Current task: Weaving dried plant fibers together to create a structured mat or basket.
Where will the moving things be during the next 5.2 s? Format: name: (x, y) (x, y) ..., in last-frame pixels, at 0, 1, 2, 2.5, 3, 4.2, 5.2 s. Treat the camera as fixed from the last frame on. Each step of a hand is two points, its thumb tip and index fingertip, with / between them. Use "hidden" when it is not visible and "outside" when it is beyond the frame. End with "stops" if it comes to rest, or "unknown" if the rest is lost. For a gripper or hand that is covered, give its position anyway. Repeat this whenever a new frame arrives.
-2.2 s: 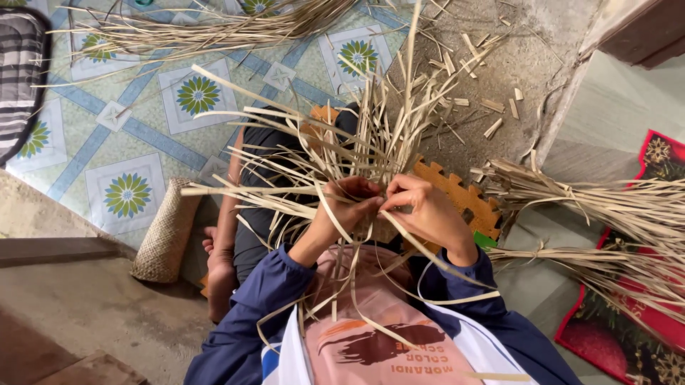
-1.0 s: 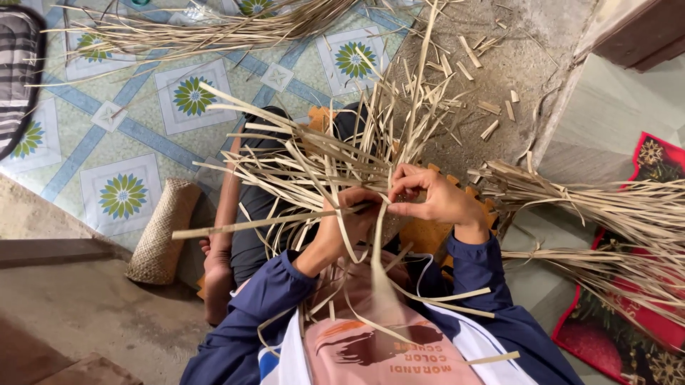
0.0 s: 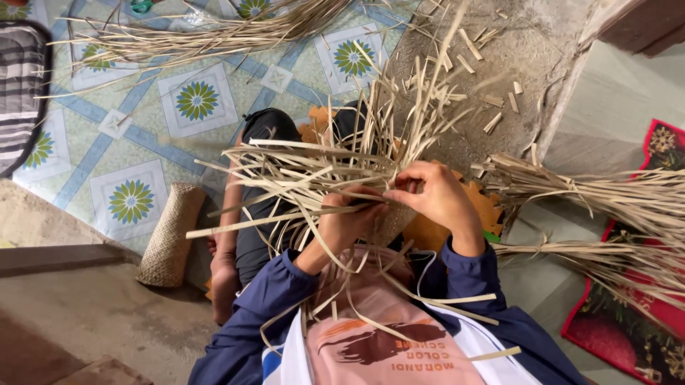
left hand: (388, 208)/(385, 196) (370, 196)/(370, 196) (375, 194)/(359, 189) (377, 202)/(361, 182) (374, 199)/(356, 179) (368, 203)/(362, 196) (370, 204)/(368, 201)
right hand: (390, 196)/(394, 187) (379, 196)/(377, 191) (380, 194)/(377, 192) (377, 200)/(374, 171) (378, 193)/(393, 151) (374, 194)/(379, 191) (379, 200)/(377, 184)

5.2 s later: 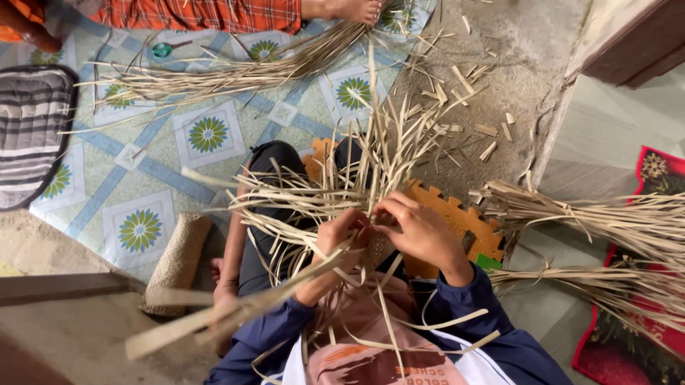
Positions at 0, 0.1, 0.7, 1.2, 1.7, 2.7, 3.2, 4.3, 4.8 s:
left hand: (369, 229)/(367, 226) (369, 225)/(367, 225) (370, 226)/(372, 227) (376, 237)/(370, 229) (369, 224)/(367, 222) (359, 218)/(354, 221) (362, 215)/(350, 211) (370, 224)/(353, 213) (364, 224)/(349, 210)
right hand: (379, 225)/(377, 209) (377, 225)/(375, 210) (381, 228)/(379, 221) (322, 257)/(317, 255) (373, 216)/(374, 210) (368, 243)/(362, 235) (366, 217)/(364, 217) (370, 225)/(375, 223) (374, 245)/(367, 240)

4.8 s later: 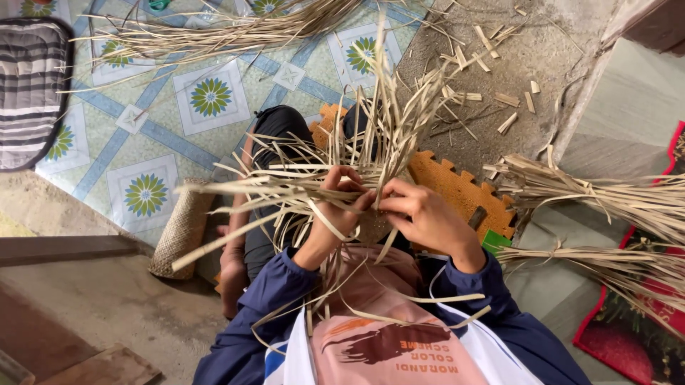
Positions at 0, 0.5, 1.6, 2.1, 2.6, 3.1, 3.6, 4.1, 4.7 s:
partly woven straw basket with loose strands: (372, 198) (375, 195) (357, 187) (367, 185) (366, 190) (366, 191) stops
left hand: (375, 195)/(360, 180) (372, 201)/(360, 178) (227, 136)/(202, 144) (349, 177)/(344, 178) (365, 193)/(365, 189) (363, 199)/(360, 196) (365, 192)/(359, 191) (372, 209)/(365, 203) (367, 200)/(363, 198)
right hand: (385, 217)/(378, 212) (384, 268)/(371, 268) (328, 231)/(334, 233) (328, 236)/(335, 234) (395, 211)/(378, 209) (370, 195)/(370, 187) (383, 200)/(391, 196) (346, 213)/(339, 215) (373, 194)/(374, 191)

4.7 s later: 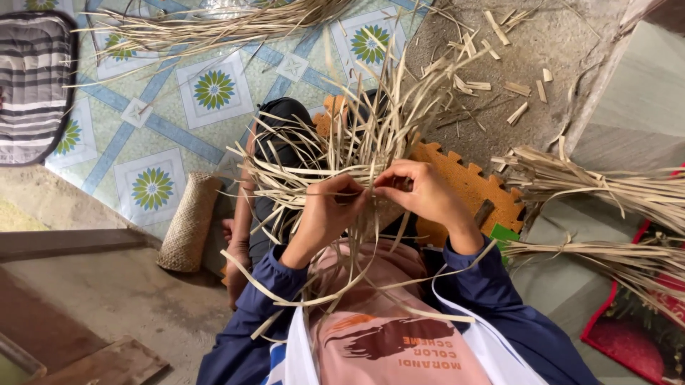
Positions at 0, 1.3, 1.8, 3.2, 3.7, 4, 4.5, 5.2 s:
left hand: (369, 196)/(366, 195) (358, 202)/(353, 201) (353, 192)/(346, 183) (368, 205)/(355, 186) (366, 197)/(355, 175) (367, 199)/(354, 178) (367, 201)/(357, 182) (369, 201)/(370, 189)
right hand: (376, 191)/(377, 187) (366, 215)/(359, 214) (354, 205)/(360, 202) (370, 196)/(375, 192) (373, 195)/(375, 200) (372, 212)/(367, 214) (382, 189)/(378, 184) (379, 182)/(383, 186)

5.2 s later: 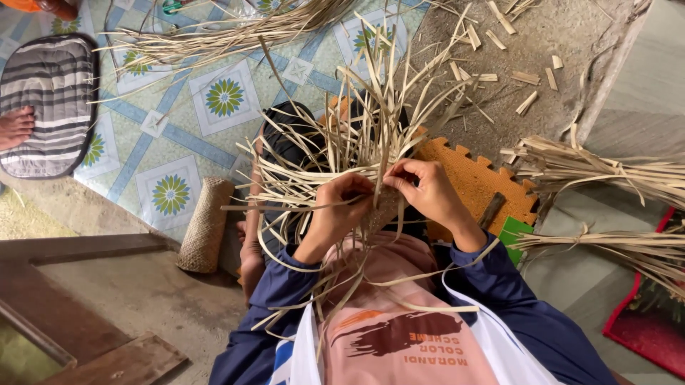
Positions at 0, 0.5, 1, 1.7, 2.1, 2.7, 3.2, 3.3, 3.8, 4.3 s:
left hand: (374, 200)/(374, 188) (372, 199)/(373, 190) (372, 199)/(369, 176) (361, 198)/(356, 198) (366, 199)/(367, 197) (360, 199)/(361, 201) (359, 184)/(363, 182) (366, 184)/(372, 184) (380, 206)/(381, 208) (378, 200)/(377, 204)
right hand: (382, 181)/(386, 185) (383, 189)/(383, 181) (371, 197)/(373, 185) (372, 204)/(376, 196) (373, 196)/(377, 196) (386, 210)/(380, 183) (391, 310)/(335, 321) (501, 334)/(480, 359) (391, 195)/(389, 188) (382, 188)/(387, 185)

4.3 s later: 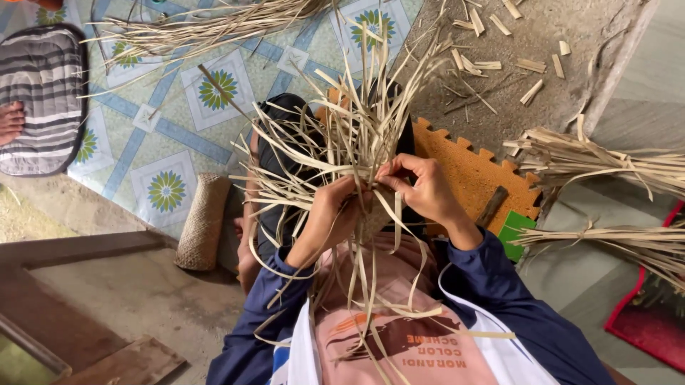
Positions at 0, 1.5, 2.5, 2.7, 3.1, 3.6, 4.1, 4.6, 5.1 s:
partly woven straw basket with loose strands: (370, 192) (364, 196) (369, 199) (369, 199) (369, 199) (370, 198) (361, 200) (361, 197) (351, 199)
left hand: (371, 194)/(370, 198) (370, 192)/(371, 199) (370, 200)/(366, 189) (368, 201)/(370, 188) (367, 200)/(373, 188) (368, 195)/(372, 190) (356, 179)/(354, 169) (362, 202)/(349, 190) (279, 175)/(276, 198)
right hand: (375, 181)/(380, 179) (377, 193)/(380, 192) (379, 199)/(380, 195) (378, 200)/(379, 196) (377, 200)/(377, 194) (382, 199)/(381, 193) (380, 206)/(376, 200) stops

